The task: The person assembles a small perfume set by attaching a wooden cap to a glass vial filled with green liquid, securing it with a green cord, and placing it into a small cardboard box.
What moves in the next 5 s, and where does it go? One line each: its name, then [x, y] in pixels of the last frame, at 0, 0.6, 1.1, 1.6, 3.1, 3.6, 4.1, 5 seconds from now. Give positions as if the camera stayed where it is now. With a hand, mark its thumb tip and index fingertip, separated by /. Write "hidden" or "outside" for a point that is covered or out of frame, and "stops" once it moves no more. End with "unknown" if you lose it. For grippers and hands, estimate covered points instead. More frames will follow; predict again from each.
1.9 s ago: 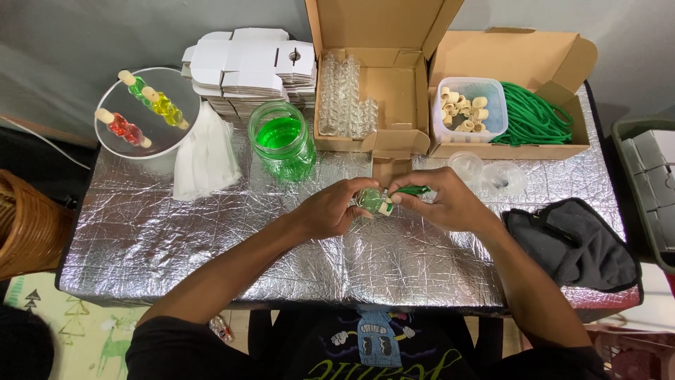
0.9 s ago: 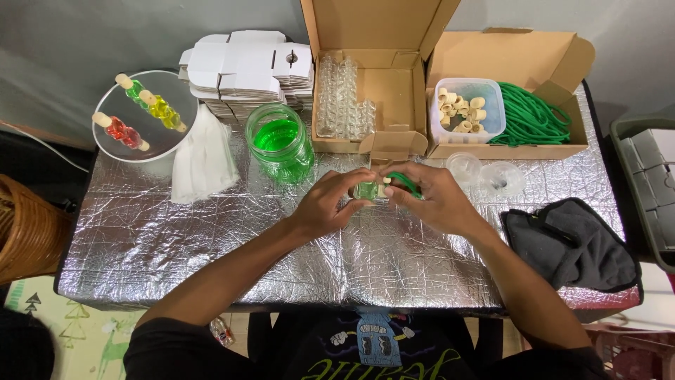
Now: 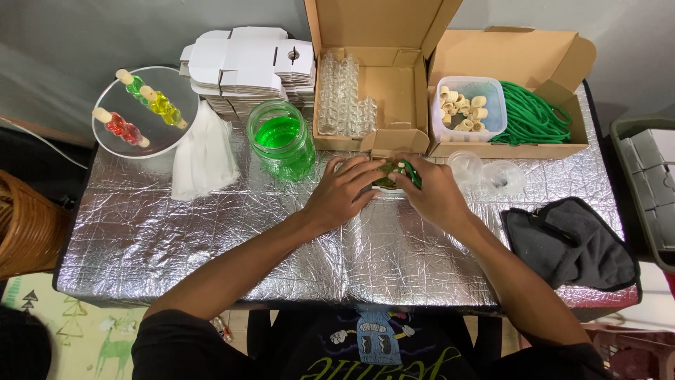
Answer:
right hand: [391, 175]/[394, 158] [413, 159]/[406, 155] [417, 157]/[412, 149] [406, 165]/[397, 157] [413, 167]/[399, 168] [404, 168]/[397, 160] [397, 169]/[396, 166] [385, 195]/[399, 174]

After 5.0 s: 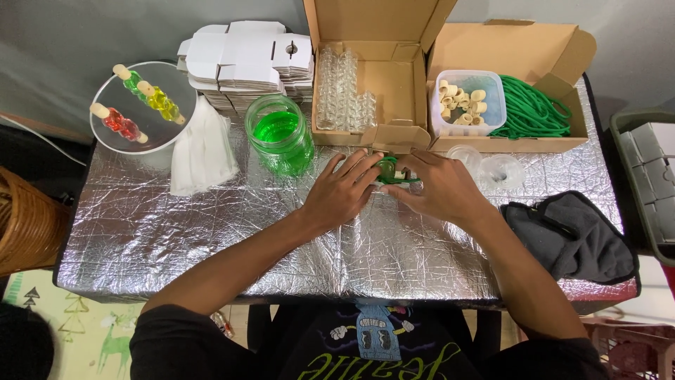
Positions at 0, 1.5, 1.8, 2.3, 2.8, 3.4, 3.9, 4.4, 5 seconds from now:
left hand: [373, 185]/[379, 169] [373, 184]/[377, 176] [374, 183]/[380, 174] [375, 183]/[379, 175] [373, 182]/[388, 170] [375, 188]/[384, 176] [372, 189]/[392, 177] [373, 188]/[389, 178] [372, 185]/[378, 159]
right hand: [383, 189]/[397, 167] [410, 178]/[392, 176] [414, 181]/[395, 178] [423, 182]/[398, 176] [415, 174]/[394, 169] [415, 173]/[397, 167] [409, 170]/[397, 165] [417, 171]/[403, 167] [420, 175]/[409, 158]

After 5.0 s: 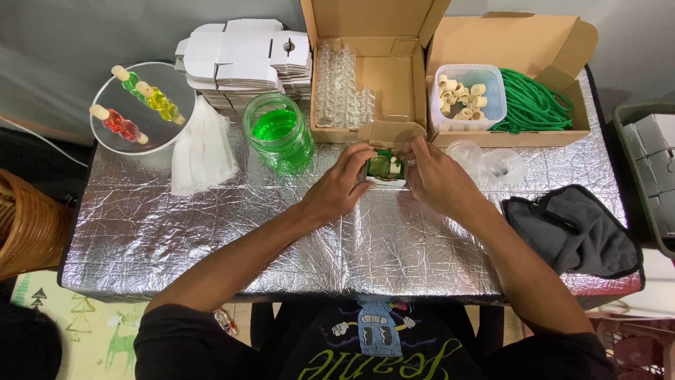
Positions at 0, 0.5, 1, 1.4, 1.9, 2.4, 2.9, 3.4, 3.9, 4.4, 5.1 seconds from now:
left hand: [372, 181]/[378, 155] [376, 184]/[354, 132] [374, 185]/[370, 147] [373, 185]/[368, 165] [372, 189]/[365, 158] [368, 187]/[368, 155] [376, 187]/[382, 159] [375, 187]/[380, 160] [374, 186]/[384, 168] [373, 185]/[376, 182] [380, 175]/[370, 156]
right hand: [420, 171]/[409, 153] [424, 142]/[425, 127] [415, 146]/[414, 136] [411, 153]/[405, 141] [420, 145]/[411, 149] [414, 162]/[404, 150] [403, 197]/[390, 159] [402, 177]/[390, 160] [400, 179]/[391, 167] [403, 181]/[396, 174] [394, 174]/[407, 164]

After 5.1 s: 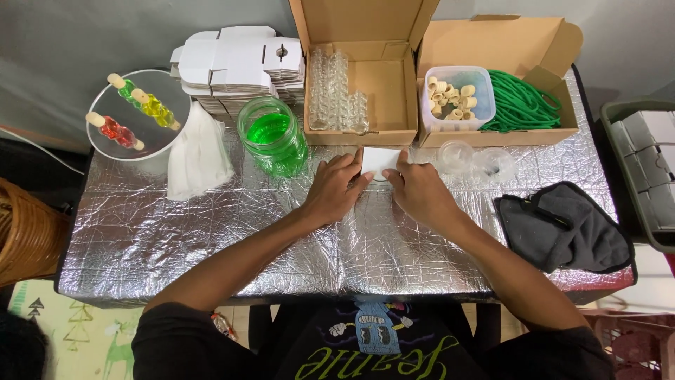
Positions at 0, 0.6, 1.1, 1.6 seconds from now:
small white cardboard box: [381, 163] [388, 163] [458, 169] outside
left hand: [373, 175]/[363, 157] [357, 167]/[359, 152] [355, 168]/[359, 158] [360, 176]/[362, 171]
right hand: [386, 174]/[399, 164] [390, 187]/[402, 171] [467, 200]/[482, 171] outside

